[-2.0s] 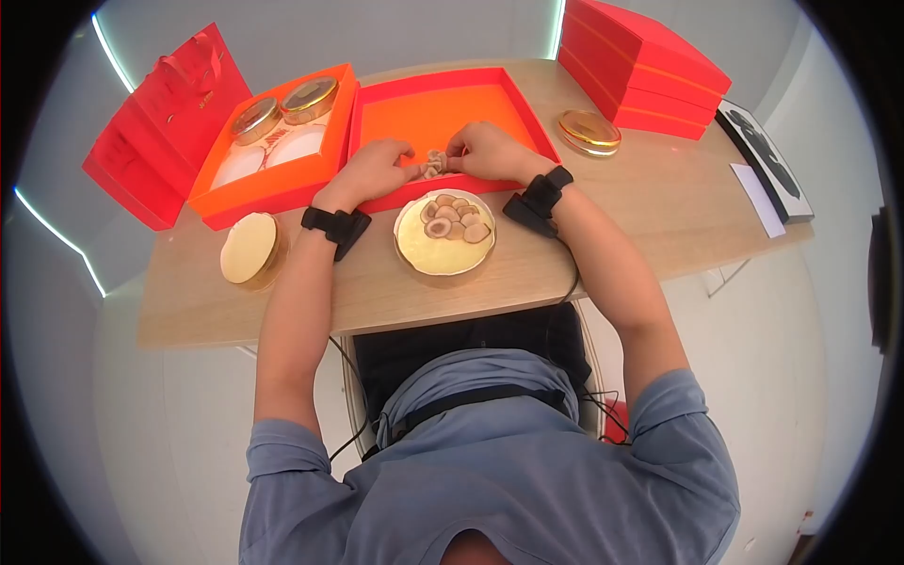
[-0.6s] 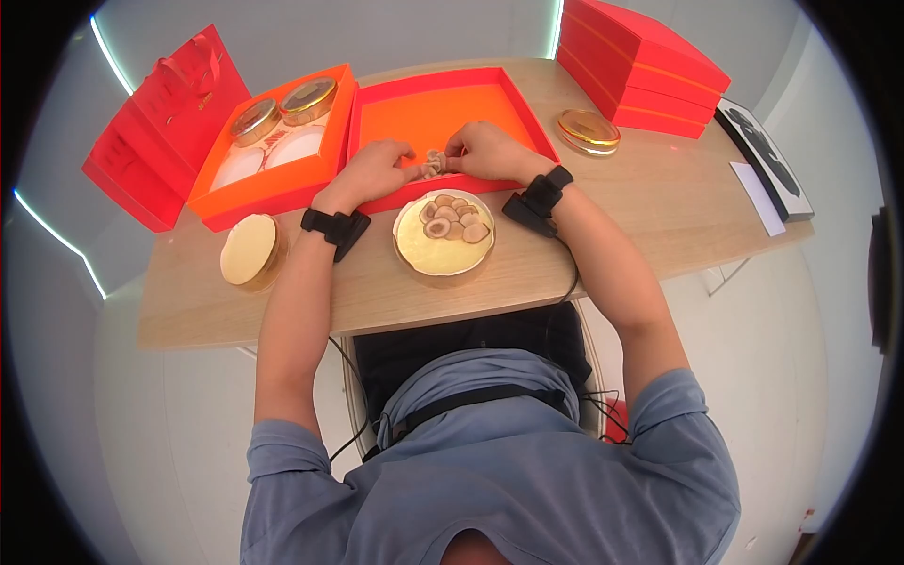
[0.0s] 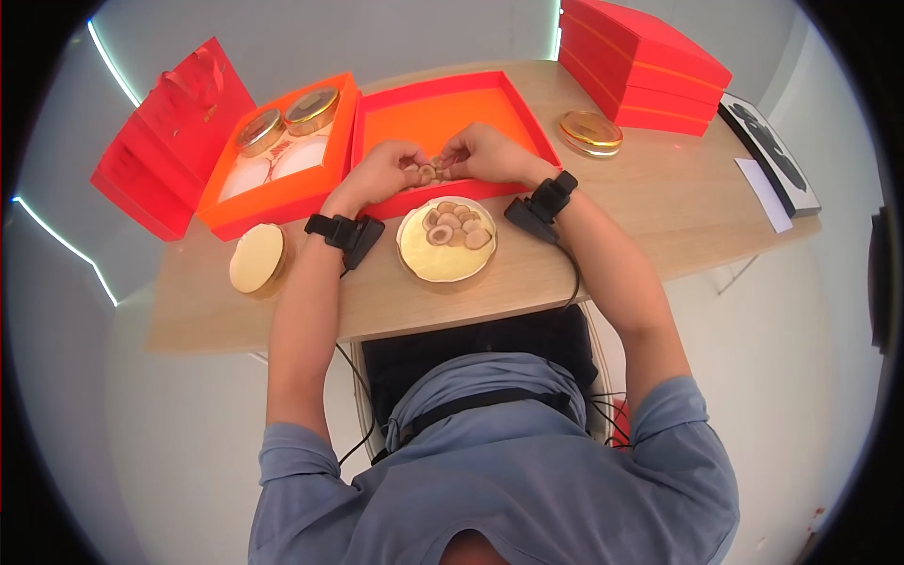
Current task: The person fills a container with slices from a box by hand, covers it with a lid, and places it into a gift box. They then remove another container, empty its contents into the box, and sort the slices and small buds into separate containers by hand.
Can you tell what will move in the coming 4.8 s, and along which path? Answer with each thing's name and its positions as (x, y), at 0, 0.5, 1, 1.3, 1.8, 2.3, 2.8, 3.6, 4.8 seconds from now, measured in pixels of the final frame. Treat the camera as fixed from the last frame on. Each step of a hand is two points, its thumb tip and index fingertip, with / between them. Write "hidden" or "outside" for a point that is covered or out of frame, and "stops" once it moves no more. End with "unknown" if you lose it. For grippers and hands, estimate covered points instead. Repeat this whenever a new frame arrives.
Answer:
small oval tan slice: hidden hidden (429, 177) (429, 195) (420, 217) stops
pear-shaped brown slice: hidden hidden hidden hidden hidden (441, 159) (433, 149) (417, 216) (415, 237)
right hand: (446, 172)/(445, 166) (435, 160)/(434, 159) (431, 171)/(424, 168) (432, 196)/(419, 184) (427, 209)/(420, 202) (440, 159)/(442, 153) (443, 150)/(438, 149) (430, 208)/(422, 210) (426, 244)/(416, 243)

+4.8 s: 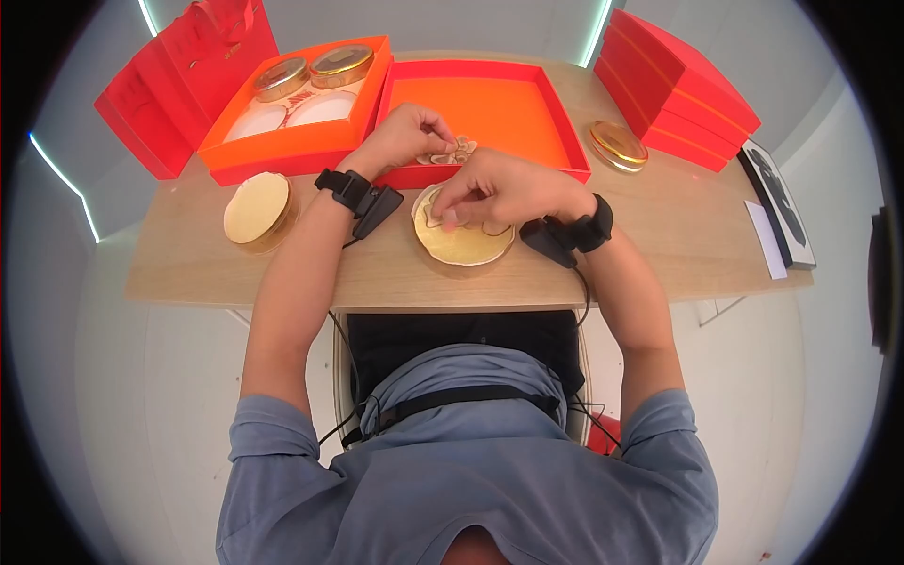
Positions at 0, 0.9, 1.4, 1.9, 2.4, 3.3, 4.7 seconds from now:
dark-rimmed teardrop slice: hidden hidden hidden hidden (471, 155) (446, 222) (445, 223)
left hand: (451, 147)/(451, 146) (461, 131)/(459, 126) (464, 136)/(464, 131) (465, 139)/(461, 134) (456, 143)/(457, 137) (454, 146)/(459, 134) (460, 138)/(460, 135)
right hand: (452, 222)/(440, 219) (461, 146)/(460, 137) (471, 141)/(470, 132) (469, 143)/(464, 141) (475, 151)/(467, 153) (456, 202)/(447, 196) (476, 195)/(466, 188)

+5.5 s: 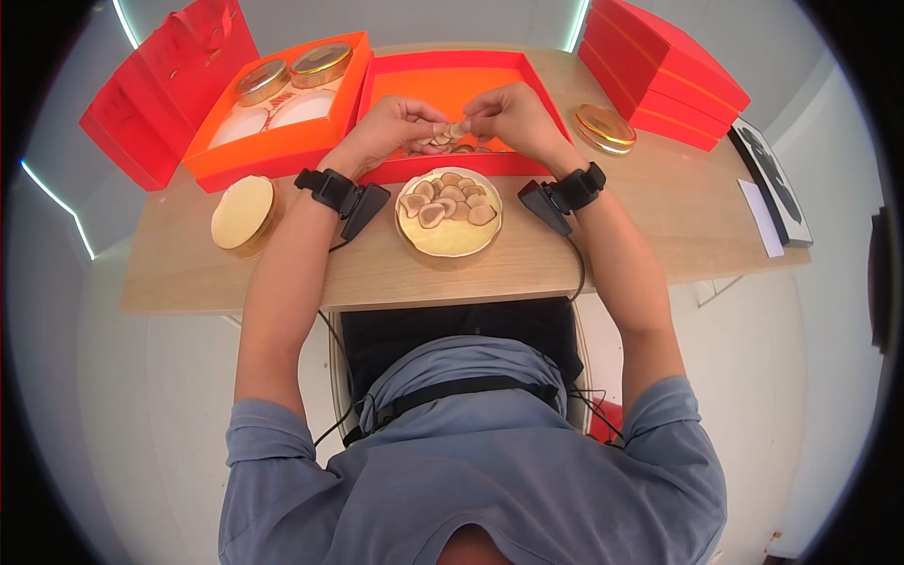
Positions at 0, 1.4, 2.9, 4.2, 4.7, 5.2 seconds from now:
small tan slice: (460, 129) (447, 223) stops
round tan slice: hidden (464, 121) (463, 221) stops
right hand: (468, 124)/(467, 116) (465, 124)/(467, 120) (457, 124)/(460, 121) (473, 142)/(476, 141) (462, 131)/(458, 127) (460, 125)/(455, 120)

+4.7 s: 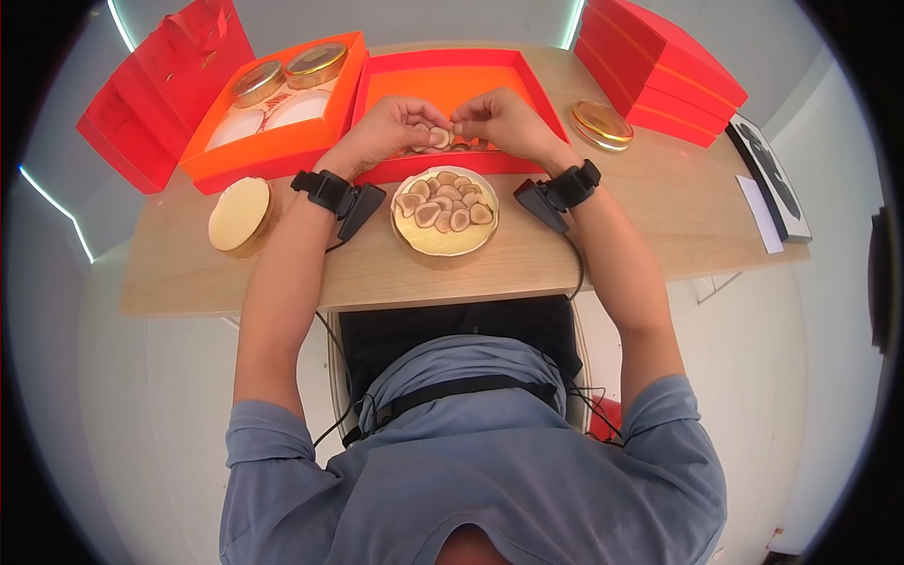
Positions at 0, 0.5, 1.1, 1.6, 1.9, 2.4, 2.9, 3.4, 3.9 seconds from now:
wide oval tan slice: hidden (455, 124) (477, 170) (468, 191) (473, 196) (475, 199) (466, 226) stops
right hand: (458, 129)/(453, 126) (456, 123)/(451, 118) (479, 161)/(471, 160) (478, 189)/(465, 183) (480, 195)/(466, 187) (482, 199)/(469, 190) (472, 219)/(461, 210) (453, 129)/(452, 127) (463, 113)/(458, 108)

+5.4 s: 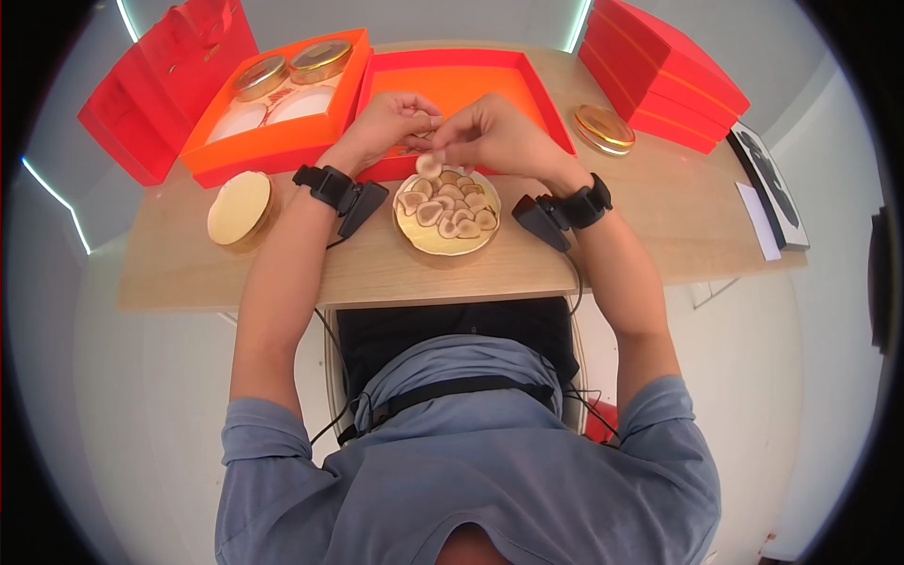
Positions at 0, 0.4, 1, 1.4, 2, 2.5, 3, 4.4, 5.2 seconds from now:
open round gold container: (446, 215) (446, 215) (446, 215) (446, 215) (446, 215) (446, 215) (446, 215) (446, 215) (467, 223)
round dark-centered slice: (428, 165) (406, 218) (406, 218) (406, 218) (406, 218) (406, 218) (406, 218) (406, 218) hidden
oblong brown slice: hidden hidden (446, 135) (448, 132) (436, 209) (429, 212) (429, 212) hidden hidden
left hand: (433, 117)/(437, 116) (434, 121)/(439, 119) (445, 116)/(443, 114) (439, 109)/(439, 108) (433, 106)/(431, 111) (440, 119)/(439, 118) (443, 137)/(447, 131) (439, 114)/(438, 120) (428, 219)/(409, 175)
right hand: (439, 155)/(437, 150) (427, 187)/(424, 186) (454, 135)/(455, 126) (451, 131)/(444, 109) (448, 197)/(435, 188) (449, 136)/(447, 130) (451, 122)/(452, 113) (426, 195)/(424, 188) (530, 211)/(514, 184)

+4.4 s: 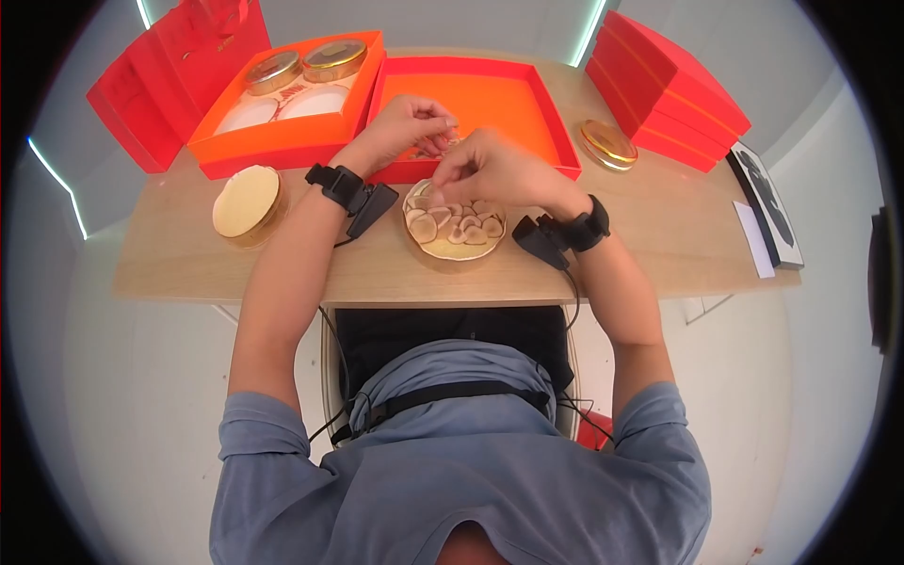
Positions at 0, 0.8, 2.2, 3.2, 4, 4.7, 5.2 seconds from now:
open round gold container: (455, 222) (478, 230) (463, 223) stops
left hand: (453, 122)/(451, 127) (440, 223)/(421, 180) (459, 287)/(412, 177) (443, 155)/(430, 139) (454, 150)/(452, 149) stops
right hand: (439, 200)/(437, 193) (538, 221)/(524, 194) (522, 239)/(537, 204) (472, 149)/(455, 146) (469, 135)/(468, 130) (464, 134)/(462, 129) (472, 138)/(467, 127)

